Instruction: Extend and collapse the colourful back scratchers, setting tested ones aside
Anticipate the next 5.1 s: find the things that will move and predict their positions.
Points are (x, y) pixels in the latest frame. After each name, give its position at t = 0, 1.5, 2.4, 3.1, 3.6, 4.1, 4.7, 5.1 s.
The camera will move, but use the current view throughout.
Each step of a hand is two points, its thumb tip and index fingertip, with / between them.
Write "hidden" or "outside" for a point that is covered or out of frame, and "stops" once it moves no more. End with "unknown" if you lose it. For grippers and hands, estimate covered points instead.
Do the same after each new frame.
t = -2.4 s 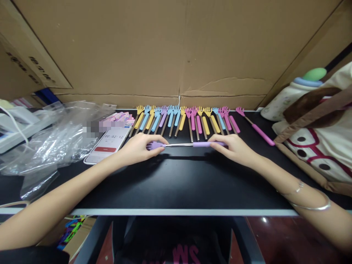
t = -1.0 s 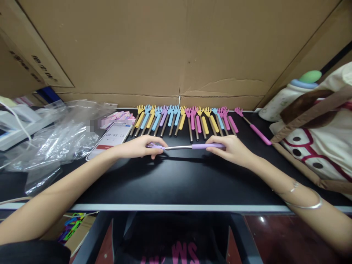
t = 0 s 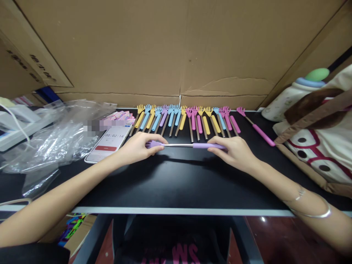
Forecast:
purple telescopic back scratcher: (187, 145) (189, 146) (187, 143) (187, 141) (186, 148) (184, 153) stops
left hand: (164, 147)/(164, 147) (164, 148)/(164, 146) (163, 144)/(162, 143) (157, 142)/(161, 137) (160, 152)/(161, 145) (157, 155)/(159, 150) (155, 158)/(158, 150) (153, 159)/(156, 149)
right hand: (208, 149)/(208, 148) (211, 147)/(209, 146) (211, 142)/(214, 145) (210, 148)/(207, 142) (209, 151)/(206, 149) (207, 155)/(206, 152) (210, 156)/(210, 152) (212, 157)/(211, 153)

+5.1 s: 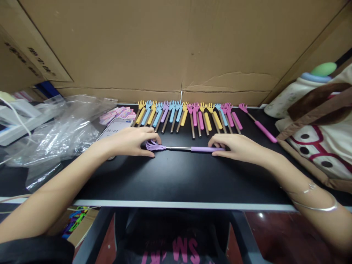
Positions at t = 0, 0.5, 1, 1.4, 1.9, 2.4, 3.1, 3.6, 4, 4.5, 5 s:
left hand: (155, 154)/(158, 144) (153, 152)/(155, 143) (155, 151)/(155, 142) (155, 148)/(155, 140) (155, 149)/(154, 141) (162, 149)/(163, 145) (169, 148)/(169, 147) (168, 149)/(169, 147) (163, 147)/(165, 145) (155, 152)/(161, 144) (157, 154)/(160, 144)
right hand: (213, 153)/(213, 149) (216, 152)/(215, 148) (215, 151)/(216, 148) (214, 151)/(217, 148) (214, 151)/(218, 148) (215, 150)/(216, 148) (210, 150)/(209, 147) (209, 151)/(205, 149) (210, 151)/(209, 148) (215, 153)/(219, 149) (214, 154)/(220, 151)

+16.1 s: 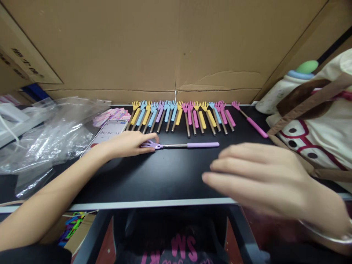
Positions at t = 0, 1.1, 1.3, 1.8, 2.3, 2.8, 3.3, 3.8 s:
purple telescopic back scratcher: (180, 146) (182, 143) (182, 144) (186, 122) (182, 118) (188, 139) (182, 120) (181, 120)
left hand: (155, 148)/(154, 145) (160, 144)/(161, 142) (168, 145)/(165, 143) (95, 118)/(89, 121) (73, 118)/(75, 125) (168, 137)/(158, 140) (95, 117)/(89, 122) (115, 117)/(115, 123)
right hand: (222, 193)/(211, 185) (197, 145)/(195, 142) (189, 145)/(190, 142) (263, 124)/(265, 121) (272, 121)/(272, 118) (201, 137)/(204, 138) (263, 122)/(259, 121) (235, 123)/(237, 122)

